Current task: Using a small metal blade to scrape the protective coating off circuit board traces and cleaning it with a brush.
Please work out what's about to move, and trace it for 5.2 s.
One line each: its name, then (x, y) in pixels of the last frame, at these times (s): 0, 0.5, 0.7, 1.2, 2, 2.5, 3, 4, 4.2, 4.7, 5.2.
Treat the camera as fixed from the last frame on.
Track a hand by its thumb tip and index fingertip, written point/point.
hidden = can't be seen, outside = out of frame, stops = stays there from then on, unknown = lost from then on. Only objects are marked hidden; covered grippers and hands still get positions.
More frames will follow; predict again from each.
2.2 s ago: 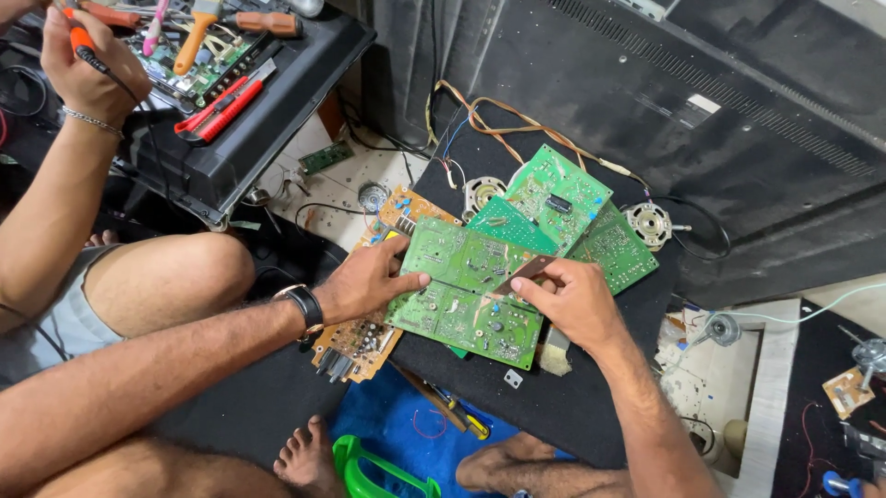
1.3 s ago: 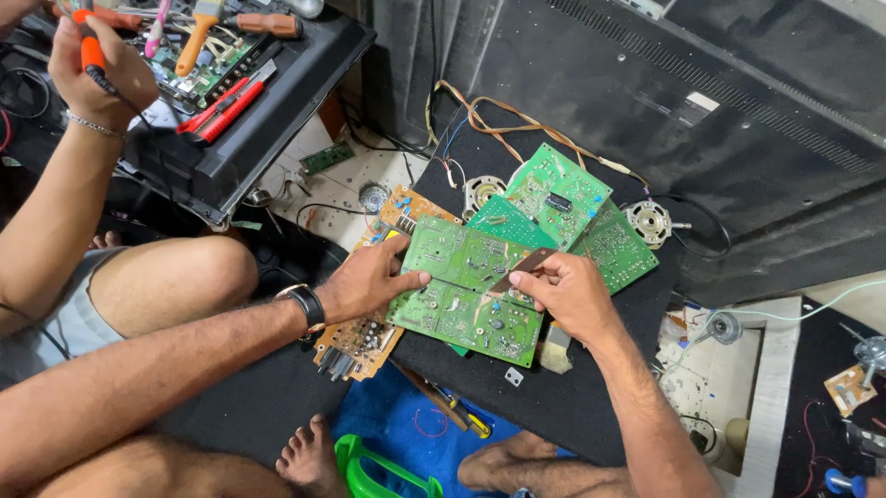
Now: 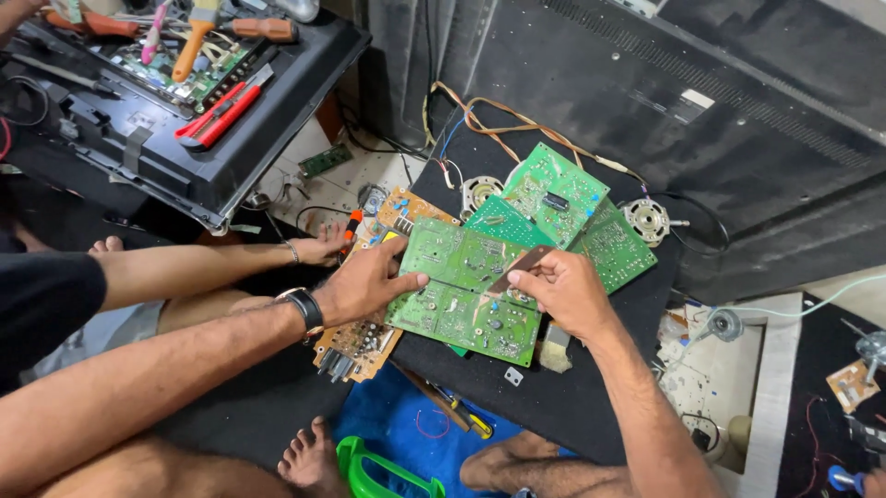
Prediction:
left hand: (421, 280)/(406, 261) (420, 280)/(405, 259) (420, 279)/(405, 259) (423, 282)/(404, 265) (422, 282)/(403, 265) (423, 280)/(404, 267) (420, 281)/(403, 266) (399, 251)/(390, 238) (387, 240)/(380, 219) (423, 279)/(402, 268) (423, 277)/(401, 267)

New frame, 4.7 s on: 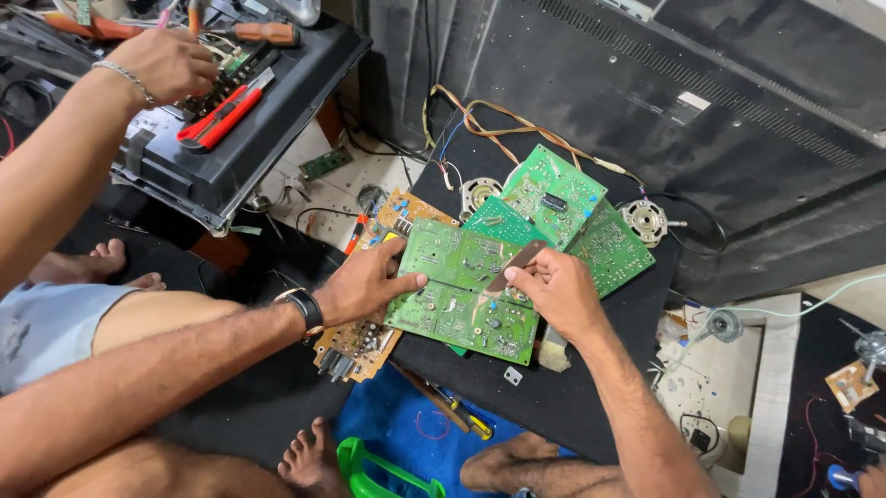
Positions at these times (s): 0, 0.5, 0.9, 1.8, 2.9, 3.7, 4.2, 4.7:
large green circuit board: (465, 292) (464, 292) (466, 288) (487, 292) (511, 273) (523, 289) (503, 289) (477, 290)
flat metal scraping blade: (515, 267) (513, 269) (517, 265) (575, 281) hidden (618, 280) (598, 273) (551, 269)
left hand: (421, 281)/(400, 270) (420, 279)/(399, 269) (425, 283)/(404, 269) (421, 279)/(423, 247) (423, 270)/(419, 254) (451, 275)/(431, 276) (432, 265)/(418, 276) (415, 273)/(400, 291)
right hand: (508, 278)/(509, 276) (505, 278)/(506, 275) (514, 273)/(512, 267) (563, 288)/(563, 286) (586, 300)/(588, 301) (602, 282)/(610, 290) (585, 276)/(593, 284) (545, 271)/(551, 280)

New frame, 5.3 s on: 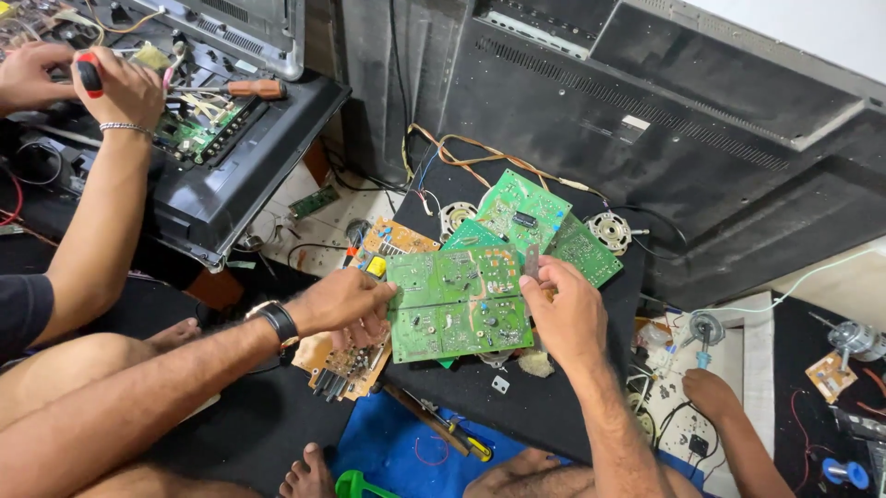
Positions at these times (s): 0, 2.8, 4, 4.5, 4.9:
large green circuit board: (458, 302) (434, 257) (434, 257) (442, 295) (433, 308)
flat metal scraping blade: (532, 271) (540, 288) (493, 237) (515, 327) (488, 330)
left hand: (393, 287)/(376, 322) outside (264, 202)/(234, 180) (433, 274)/(417, 235) (425, 279)/(405, 252)
right hand: (525, 284)/(537, 292) (530, 292)/(544, 290) (483, 242)/(494, 248) (505, 329)/(520, 330) (482, 342)/(491, 343)

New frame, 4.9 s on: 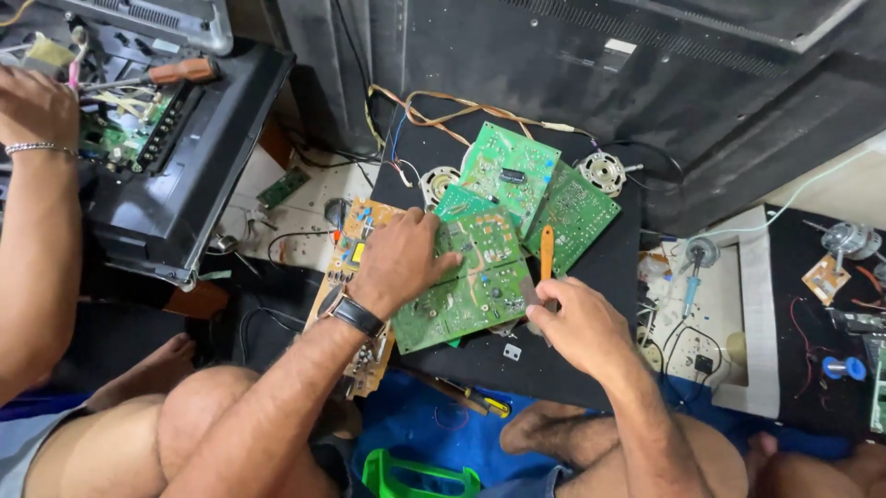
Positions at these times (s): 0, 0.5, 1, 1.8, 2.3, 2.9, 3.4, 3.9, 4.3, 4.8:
large green circuit board: (460, 281) (466, 283) (461, 281) (485, 283) (484, 263) (461, 255) (455, 224) (459, 247) (459, 257) (469, 257)
flat metal scraping blade: (532, 300) (544, 277) (549, 260) (585, 240) (611, 241) (612, 242) (628, 239) (623, 239) (608, 243) (578, 238)
left hand: (457, 259)/(429, 233) (454, 260)/(418, 243) (447, 256)/(407, 257) (445, 265)/(455, 266) (440, 242)/(452, 253) (426, 233)/(435, 251) (410, 216)/(422, 229) (414, 248)/(422, 260) (424, 268)/(410, 286) (429, 259)/(397, 278)
right hand: (529, 315)/(536, 312) (531, 274)/(543, 279) (539, 256)/(549, 261) (576, 232)/(581, 237) (605, 228)/(607, 236) (612, 236)/(615, 243) (630, 238)/(634, 235) (630, 234)/(632, 234) (616, 237)/(619, 235) (583, 229)/(583, 227)

